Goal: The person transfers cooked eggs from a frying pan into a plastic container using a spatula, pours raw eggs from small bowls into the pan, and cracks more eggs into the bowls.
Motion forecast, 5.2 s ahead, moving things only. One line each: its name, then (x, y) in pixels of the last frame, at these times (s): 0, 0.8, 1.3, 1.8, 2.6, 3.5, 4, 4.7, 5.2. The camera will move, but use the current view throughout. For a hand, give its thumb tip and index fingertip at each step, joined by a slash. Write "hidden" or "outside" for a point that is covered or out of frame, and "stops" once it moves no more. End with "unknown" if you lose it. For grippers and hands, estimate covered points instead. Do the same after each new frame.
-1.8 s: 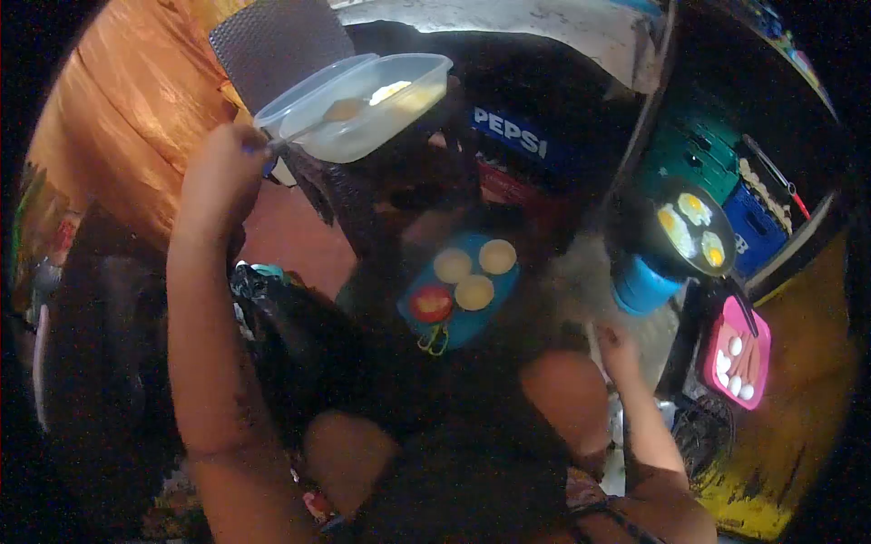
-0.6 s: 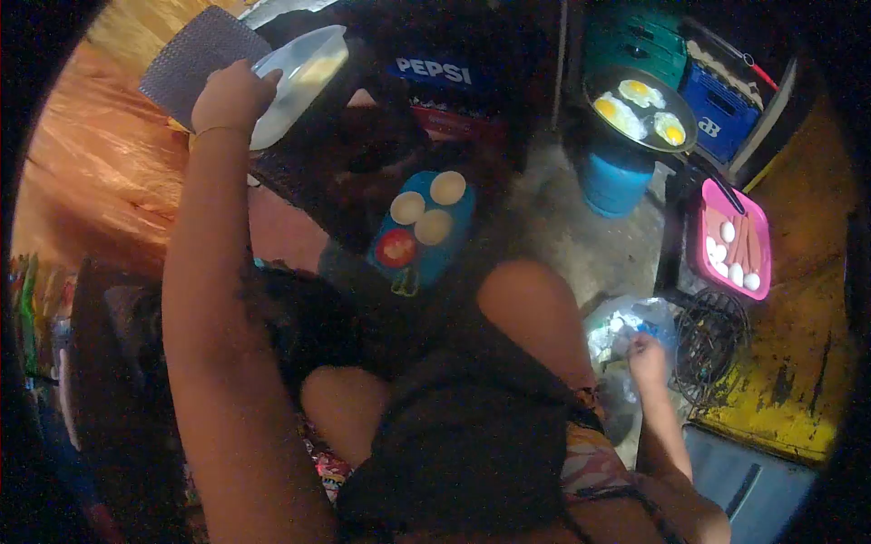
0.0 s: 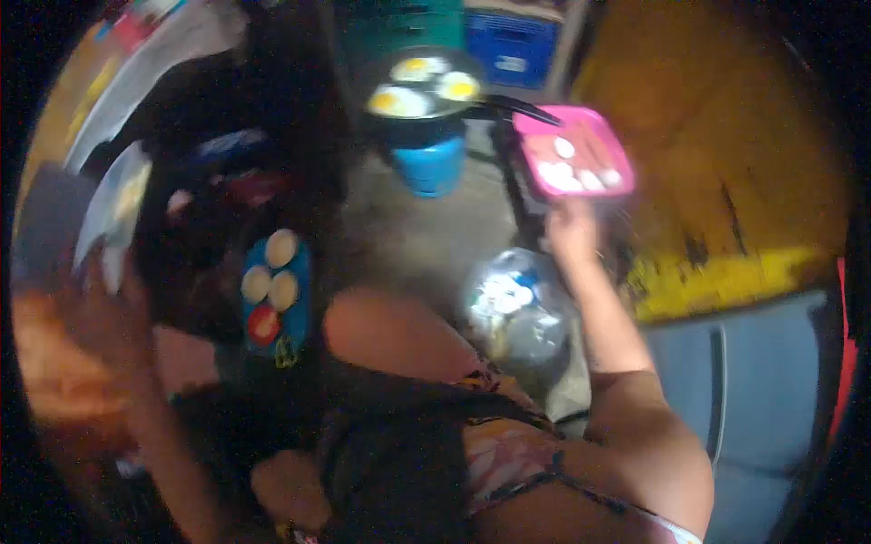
white egg: hidden hidden hidden hidden (329, 257) (278, 277) (277, 284) (266, 283) (272, 293)
white egg: hidden hidden hidden hidden (290, 269) (245, 282) (256, 287) (259, 295) hidden
left hand: (114, 249)/(91, 234) (201, 380)/(176, 376) (87, 255)/(77, 257) (93, 236)/(83, 239) (300, 282)/(279, 253) (254, 286)/(236, 276) (257, 287)/(245, 279) (267, 294)/(262, 285) (280, 294)/(266, 288)
right hand: (559, 215)/(559, 200) (598, 156)/(610, 158) (605, 176)/(606, 170) (608, 166)/(617, 158) (296, 268)/(290, 264) (275, 287)/(268, 282) (266, 280)/(267, 285) (270, 290)/(262, 286) (282, 305)/(271, 292)

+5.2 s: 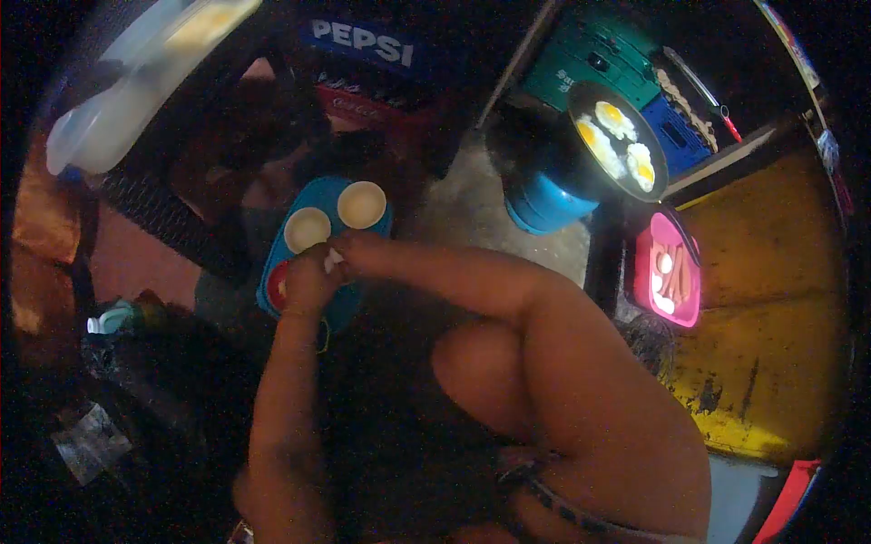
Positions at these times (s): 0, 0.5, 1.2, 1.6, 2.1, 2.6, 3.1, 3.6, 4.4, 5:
white egg: (335, 257) (333, 256) hidden hidden hidden (341, 236) (489, 313) hidden hidden hidden
white egg: hidden hidden hidden hidden hidden hidden (423, 286) (280, 327) (263, 387) (199, 393)
left hand: (350, 268)/(330, 248) (344, 264)/(328, 249) (336, 256)/(325, 251) (340, 261)/(323, 254) (327, 264)/(319, 253) (341, 246)/(327, 228) (442, 289)/(439, 281) (292, 320)/(279, 299) (286, 375)/(278, 370) (213, 382)/(207, 375)
right hand: (339, 277)/(329, 253) (335, 273)/(324, 251) (344, 261)/(329, 234) (340, 263)/(327, 239) (346, 260)/(326, 245) (341, 250)/(330, 223) (490, 337)/(479, 299) (596, 386)/(596, 365) (360, 270)/(350, 260) (332, 267)/(323, 258)

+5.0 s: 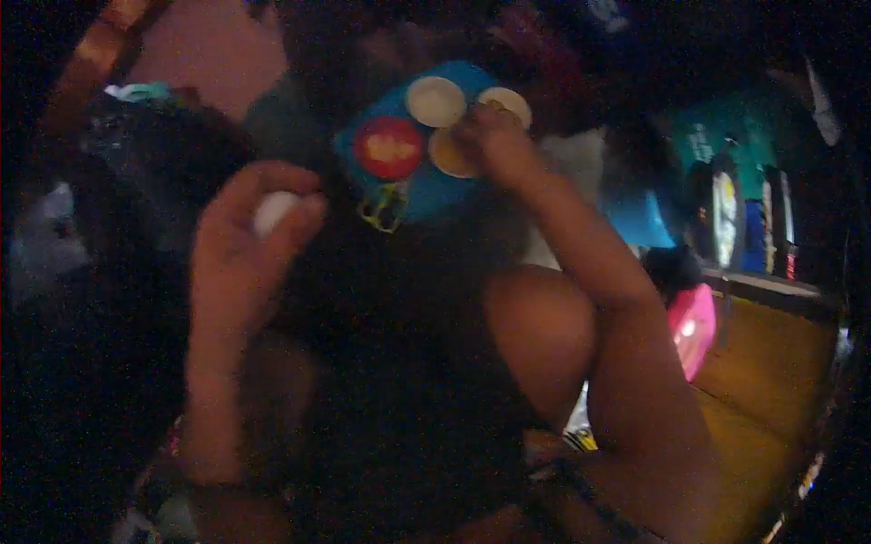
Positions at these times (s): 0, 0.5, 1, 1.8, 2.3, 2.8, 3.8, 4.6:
white egg: (278, 214) (261, 201) (306, 223) (335, 207) (343, 207) (342, 207) (346, 199) (350, 203)
left hand: (319, 206)/(309, 190) (332, 218)/(325, 202) (352, 227)/(346, 208) (363, 210)/(356, 198) (371, 213)/(363, 199) (368, 211)/(361, 193) (384, 205)/(376, 190) (381, 210)/(375, 196)
right hand: (459, 151)/(454, 138) (587, 259)/(587, 254) (601, 375)/(605, 373) (649, 243)/(679, 224) (645, 244)/(676, 223) (648, 236)/(675, 220) (663, 226)/(671, 228) (665, 223)/(661, 217)

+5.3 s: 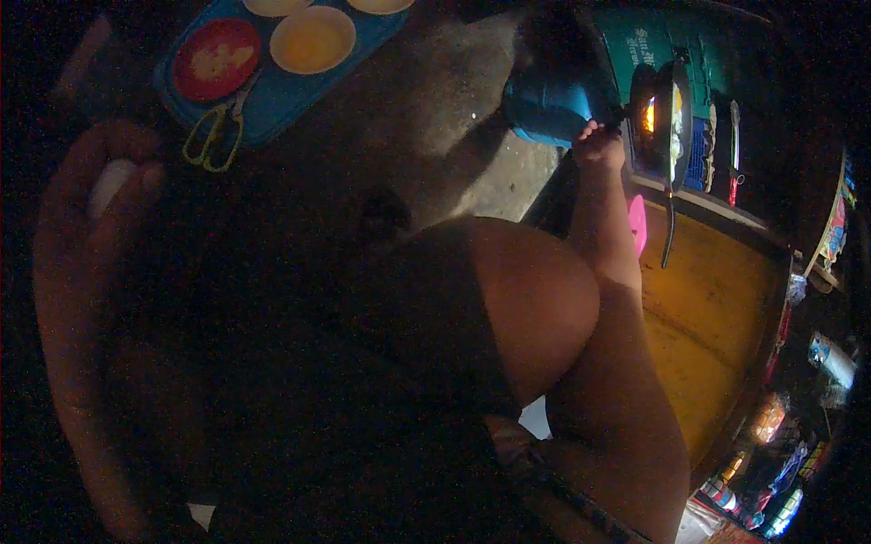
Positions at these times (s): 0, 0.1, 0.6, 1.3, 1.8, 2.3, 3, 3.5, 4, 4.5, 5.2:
white egg: (112, 188) (111, 187) (116, 186) (118, 185) (115, 184) (120, 193) (160, 248) (439, 462) hidden outside outside
white egg: hidden hidden hidden hidden hidden hidden hidden (668, 308) (452, 2) outside hidden
left hand: (149, 180)/(143, 158) (151, 179)/(144, 157) (151, 173)/(145, 152) (150, 176)/(145, 152) (150, 189)/(147, 161) (152, 166)/(155, 132) (179, 247)/(162, 212) (489, 508)/(452, 382) unknown
right hand: (606, 130)/(601, 128) (606, 129)/(603, 127) (603, 129)/(598, 124) (587, 132)/(590, 133) (590, 126)/(589, 131) (615, 225)/(620, 232) (605, 226)/(601, 219) (672, 320)/(677, 288) outside outside outside

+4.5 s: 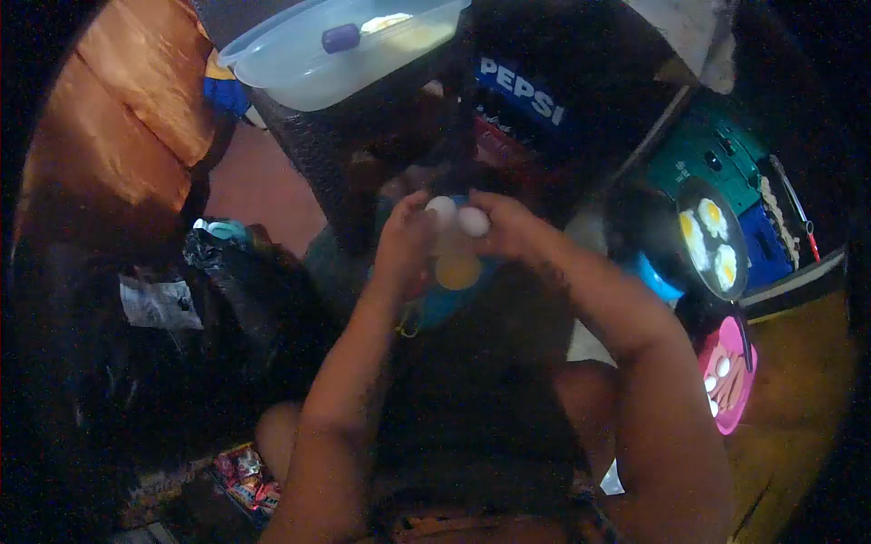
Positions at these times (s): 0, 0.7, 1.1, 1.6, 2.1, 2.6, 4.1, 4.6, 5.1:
white egg: (440, 212) (440, 212) (434, 226) (426, 221) (493, 202) (664, 423) hidden hidden hidden
white egg: (472, 220) hidden hidden hidden (506, 249) (660, 452) (705, 429) (589, 323) (491, 239)
white egg: hidden hidden hidden hidden hidden hidden (714, 396) (541, 291) (471, 216)
left hand: (433, 215)/(429, 200) (442, 220)/(442, 205) (437, 237)/(429, 221) (421, 247)/(419, 225) (476, 219)/(477, 190) (589, 326)/(595, 298) (526, 354)/(542, 330) (547, 308)/(550, 267) (478, 233)/(458, 196)
right hand: (464, 216)/(455, 211) (436, 228)/(437, 207) (435, 240)/(434, 218) (444, 227)/(438, 216) (483, 234)/(474, 202) (649, 443)/(664, 403) (716, 403)/(711, 390) (567, 311)/(547, 294) (489, 236)/(480, 228)

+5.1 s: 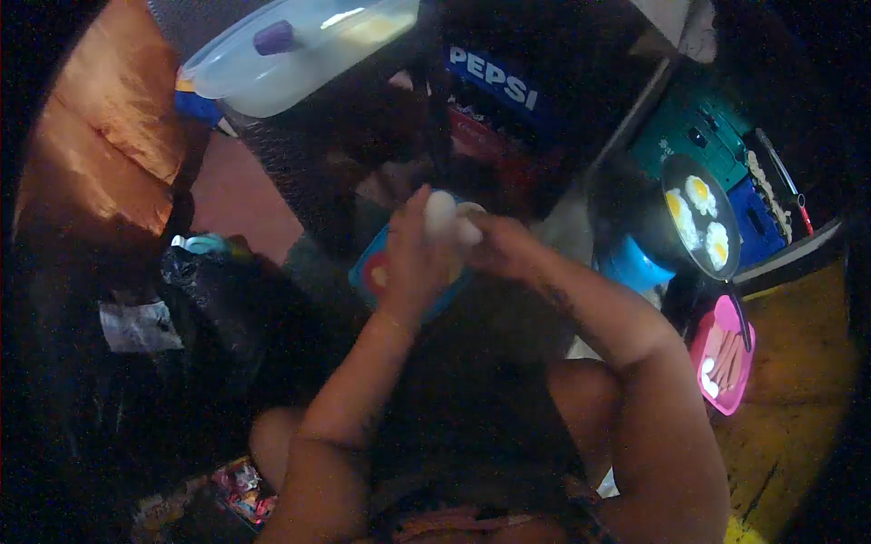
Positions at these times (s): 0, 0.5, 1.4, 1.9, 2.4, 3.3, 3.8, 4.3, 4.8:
white egg: (468, 233) (476, 220) hidden hidden hidden (549, 289) (652, 447) (646, 443) (716, 372)
white egg: (440, 211) (443, 204) (473, 212) (472, 218) (479, 214) (534, 248) (661, 418) hidden hidden
left hand: (449, 228)/(425, 191) (441, 206)/(441, 199) (475, 215)/(475, 210) (464, 227)/(464, 212) (445, 223)/(447, 206) (525, 252)/(524, 224) (625, 365)/(633, 327) (387, 379)/(388, 358) (331, 333)/(326, 324)
right hand: (465, 229)/(456, 222) (474, 207)/(462, 206) (471, 225)/(474, 207) (475, 231)/(474, 211) (479, 228)/(480, 206) (534, 271)/(533, 231) (648, 438)/(661, 401) (663, 423)/(655, 426) (715, 370)/(724, 367)

